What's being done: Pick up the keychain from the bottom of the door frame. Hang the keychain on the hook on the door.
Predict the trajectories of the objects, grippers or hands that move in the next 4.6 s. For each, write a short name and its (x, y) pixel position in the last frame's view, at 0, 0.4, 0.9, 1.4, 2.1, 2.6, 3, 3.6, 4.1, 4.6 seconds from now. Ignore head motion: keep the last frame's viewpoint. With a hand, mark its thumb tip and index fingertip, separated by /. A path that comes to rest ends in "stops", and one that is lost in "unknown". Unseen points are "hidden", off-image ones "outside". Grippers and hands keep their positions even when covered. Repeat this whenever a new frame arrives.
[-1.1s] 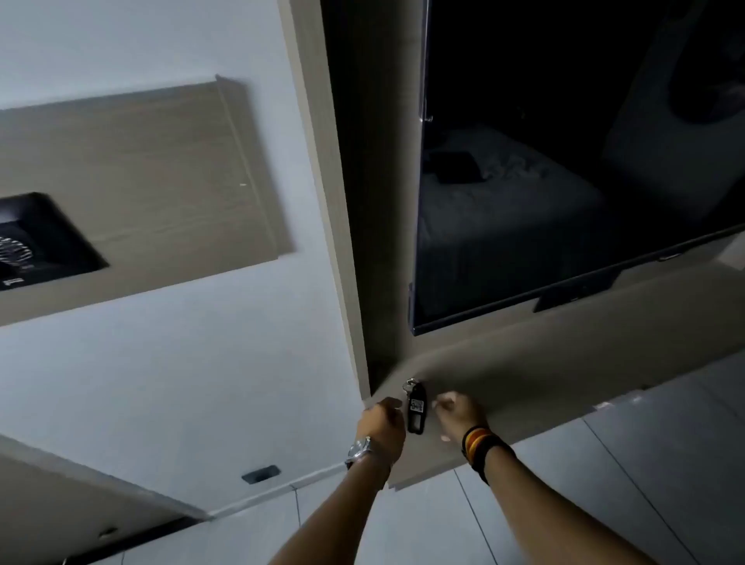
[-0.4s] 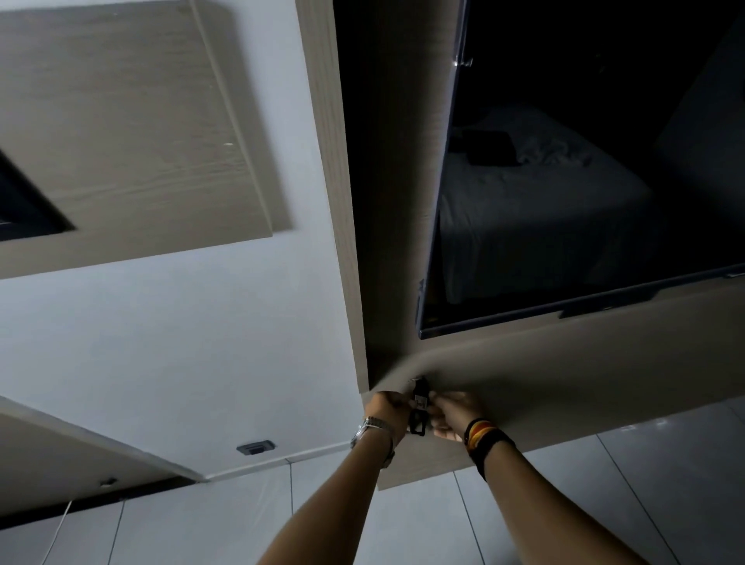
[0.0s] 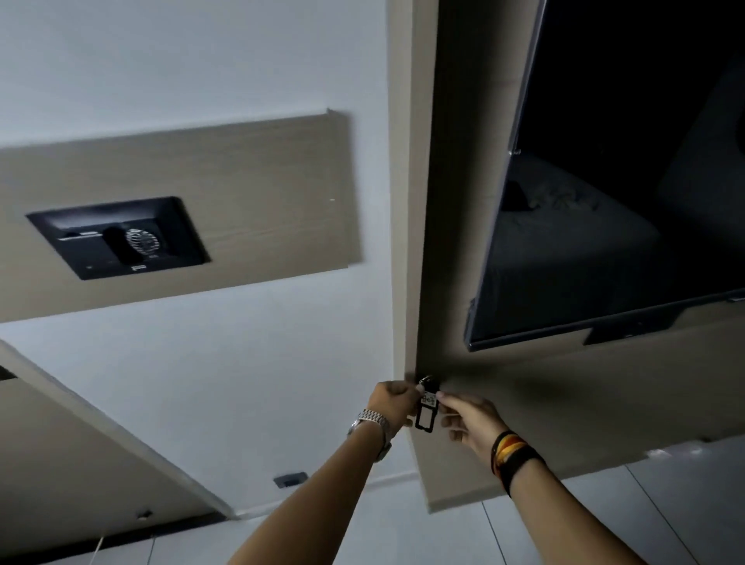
black keychain with white label: (427, 402) (327, 354) (168, 192) (28, 126) (11, 165) (33, 188) (44, 185) (61, 213) (49, 214) (63, 211)
left hand: (417, 389)/(422, 400) (322, 340)/(325, 348) (167, 176)/(171, 179) (5, 105)/(21, 109) outside (26, 182)/(37, 183) (28, 177)/(40, 175) (50, 203)/(60, 205) (7, 188)/(26, 182) outside
right hand: (435, 394)/(433, 400) (337, 352)/(337, 354) (185, 182)/(190, 187) (44, 106)/(41, 112) (28, 146)/(34, 148) (43, 175)/(45, 177) (53, 167)/(56, 166) (72, 198)/(79, 205) (68, 199)/(77, 206) (84, 195)/(95, 205)

